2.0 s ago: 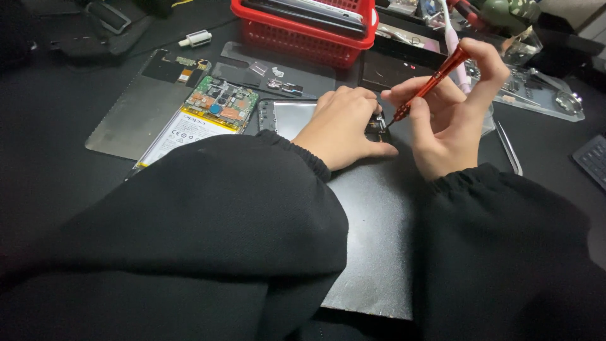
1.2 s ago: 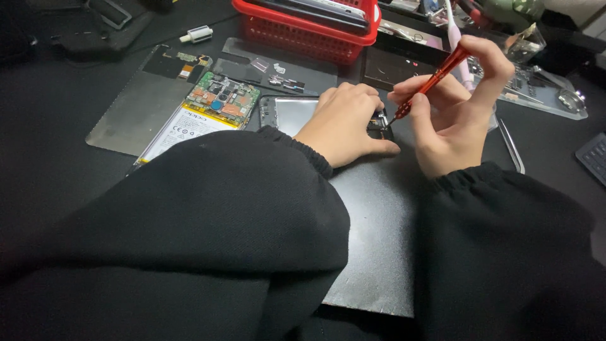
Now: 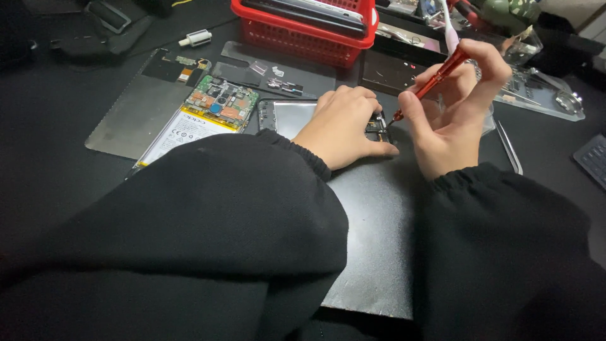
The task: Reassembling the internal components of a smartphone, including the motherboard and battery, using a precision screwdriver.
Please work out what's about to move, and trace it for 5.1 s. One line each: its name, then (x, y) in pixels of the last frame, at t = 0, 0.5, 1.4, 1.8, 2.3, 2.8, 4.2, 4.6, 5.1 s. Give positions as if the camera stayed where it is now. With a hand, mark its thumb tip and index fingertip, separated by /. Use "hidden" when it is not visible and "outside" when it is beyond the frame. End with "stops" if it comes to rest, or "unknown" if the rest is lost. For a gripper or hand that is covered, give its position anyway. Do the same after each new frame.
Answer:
right hand: (407, 93)/(463, 50) (413, 91)/(462, 45) (406, 93)/(460, 50) (418, 95)/(460, 40) (409, 91)/(462, 52) (416, 89)/(462, 43) (423, 94)/(463, 45) (407, 88)/(463, 55) (412, 90)/(459, 44)

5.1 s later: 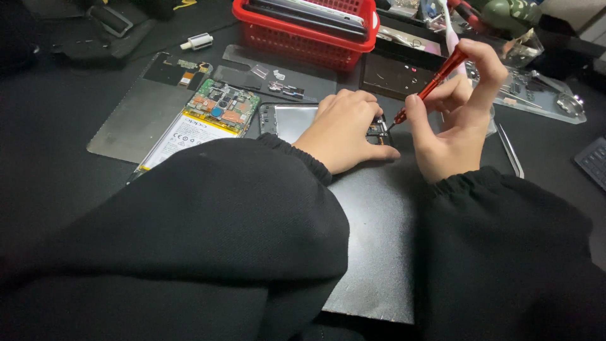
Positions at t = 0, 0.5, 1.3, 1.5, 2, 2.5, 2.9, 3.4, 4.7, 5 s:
red precision screwdriver: (431, 86) (430, 88) (430, 87) (430, 88) (432, 83) (439, 80) (474, 63) (450, 29) (450, 31) (455, 52)
right hand: (413, 94)/(461, 48) (408, 96)/(460, 54) (408, 94)/(461, 54) (410, 95)/(462, 51) (411, 97)/(461, 45) (416, 91)/(477, 40) (445, 67)/(534, 29) (431, 25)/(434, 34) (432, 29)/(438, 25) (447, 42)/(446, 45)

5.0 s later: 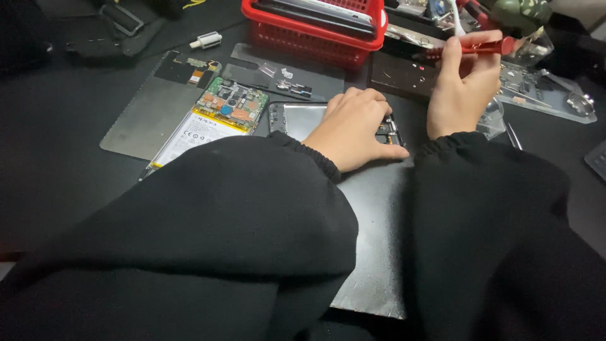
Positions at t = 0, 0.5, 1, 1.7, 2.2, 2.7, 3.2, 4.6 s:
red precision screwdriver: (466, 49) (448, 55) (442, 54) (444, 54) (450, 46) (442, 44) (437, 47) (444, 47)
right hand: (457, 39)/(456, 42) (438, 47)/(438, 55) (430, 43)/(430, 54) (437, 42)/(431, 54) (449, 36)/(437, 45) (446, 38)/(430, 40) (444, 37)/(428, 42) (456, 39)/(437, 41)

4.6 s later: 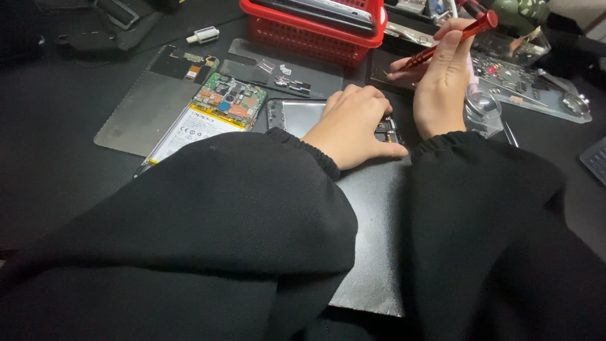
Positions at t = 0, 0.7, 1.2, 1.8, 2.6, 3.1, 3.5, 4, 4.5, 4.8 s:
red precision screwdriver: (443, 45) (527, 42) (464, 98) (459, 101) (450, 105) (449, 105) (449, 104) (454, 103) (475, 99) (474, 100)
blue-edged phone midframe: (304, 117) (307, 115) (307, 116) (304, 116) (305, 116) (306, 117) (306, 117) (306, 118) (341, 128) (341, 128)
left hand: (409, 154)/(389, 112) (406, 155)/(387, 121) (404, 155)/(388, 119) (405, 154)/(390, 118) (396, 132)/(389, 120) (388, 125)/(387, 126) (386, 123)/(385, 127) (384, 120)/(380, 126) (368, 61)/(359, 59) (266, 32)/(268, 35)
right hand: (456, 36)/(436, 39) (567, 30)/(507, 36) (474, 82)/(458, 89) (475, 84)/(454, 96) (464, 89)/(448, 100) (460, 89)/(446, 100) (459, 89)/(445, 100) (466, 87)/(450, 98) (495, 84)/(476, 95) (492, 84)/(475, 98)

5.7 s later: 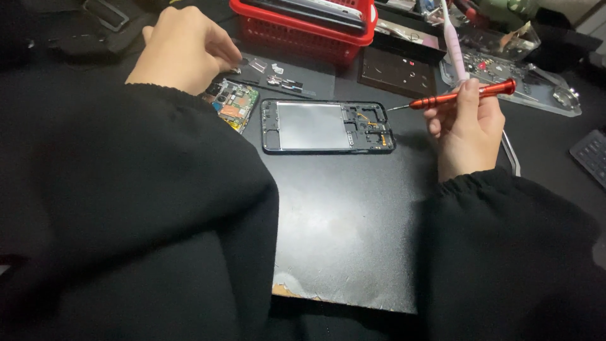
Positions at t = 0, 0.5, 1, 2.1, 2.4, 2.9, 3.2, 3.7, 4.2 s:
red precision screwdriver: (456, 97) (459, 95) (474, 96) (212, 107) (192, 128) (326, 146) (379, 147) (404, 157) (404, 156)
blue-edged phone midframe: (327, 127) (327, 127) (363, 128) (118, 99) (127, 103) (175, 130) (240, 110) (226, 140) (210, 138)
phone body with battery and motherboard: (233, 106) (233, 106) (233, 106) (191, 150) (189, 156) (304, 170) (347, 164) (353, 161) (352, 161)
left hand: (238, 61)/(240, 61) (270, 38)/(262, 26) (366, 174)/(382, 79) (138, 25)/(103, 53) (159, 40)/(121, 68) (217, 69)/(139, 53) (272, 116)/(193, 67) (262, 128)/(175, 57) (218, 144)/(181, 89)
right hand: (473, 79)/(456, 95) (478, 78)/(460, 92) (496, 79)/(473, 96) (245, 133)/(172, 98) (229, 150)/(168, 120) (342, 188)/(299, 133) (381, 186)/(351, 123) (383, 185)/(385, 114) (381, 184)/(383, 115)

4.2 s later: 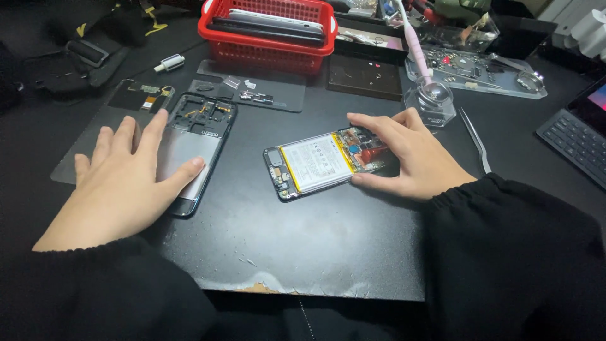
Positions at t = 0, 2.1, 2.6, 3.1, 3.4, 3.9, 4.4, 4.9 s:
blue-edged phone midframe: (190, 154) (206, 147) (206, 147) (206, 147) (206, 147) (206, 147) (206, 147) (183, 138)
clear phone back cover holding small parts: (248, 87) (248, 87) (248, 87) (248, 87) (248, 87) (258, 75) stops

